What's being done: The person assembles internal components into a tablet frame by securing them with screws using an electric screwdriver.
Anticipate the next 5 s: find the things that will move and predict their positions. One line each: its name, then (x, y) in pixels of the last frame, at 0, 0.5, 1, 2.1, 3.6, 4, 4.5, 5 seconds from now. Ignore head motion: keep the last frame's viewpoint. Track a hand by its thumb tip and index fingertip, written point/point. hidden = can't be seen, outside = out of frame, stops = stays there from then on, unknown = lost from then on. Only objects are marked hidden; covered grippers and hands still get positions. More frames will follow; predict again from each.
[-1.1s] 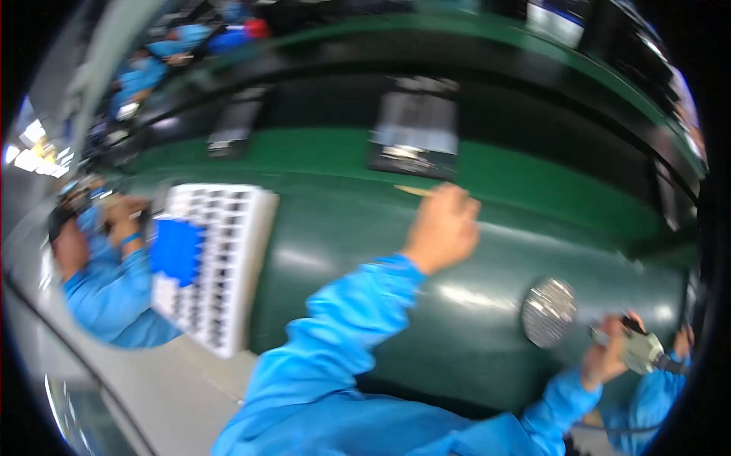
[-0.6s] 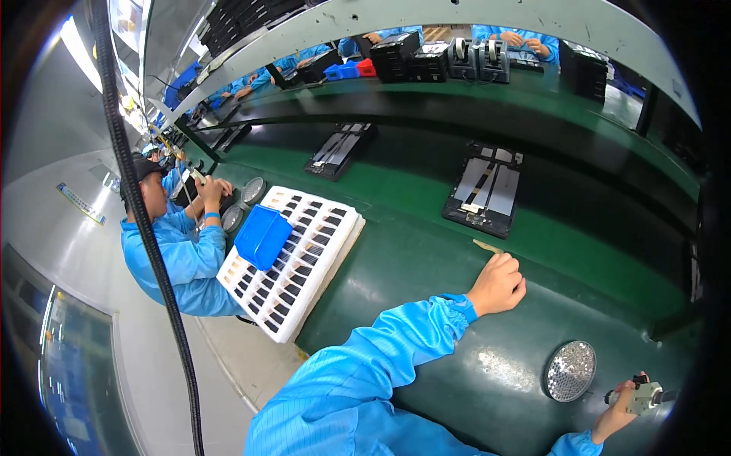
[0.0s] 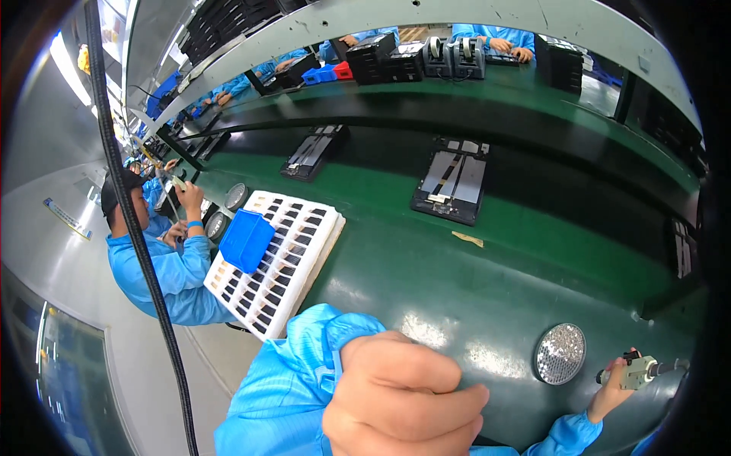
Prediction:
electric screwdriver: (638, 372) (638, 371) (638, 367) (640, 359) (648, 363) (645, 374) (640, 403) hidden
left hand: (473, 433)/outside (500, 421)/outside outside/(470, 445) (469, 331)/(452, 339) (474, 335)/(451, 343) (470, 337)/(448, 347) (468, 353)/(442, 358) (468, 353)/(442, 359)
right hand: (621, 360)/(633, 349) (621, 358)/(634, 347) (620, 357)/(633, 345) (622, 350)/(625, 350) (628, 355)/(638, 347) (632, 362)/(650, 349) (630, 381)/(645, 378) unknown

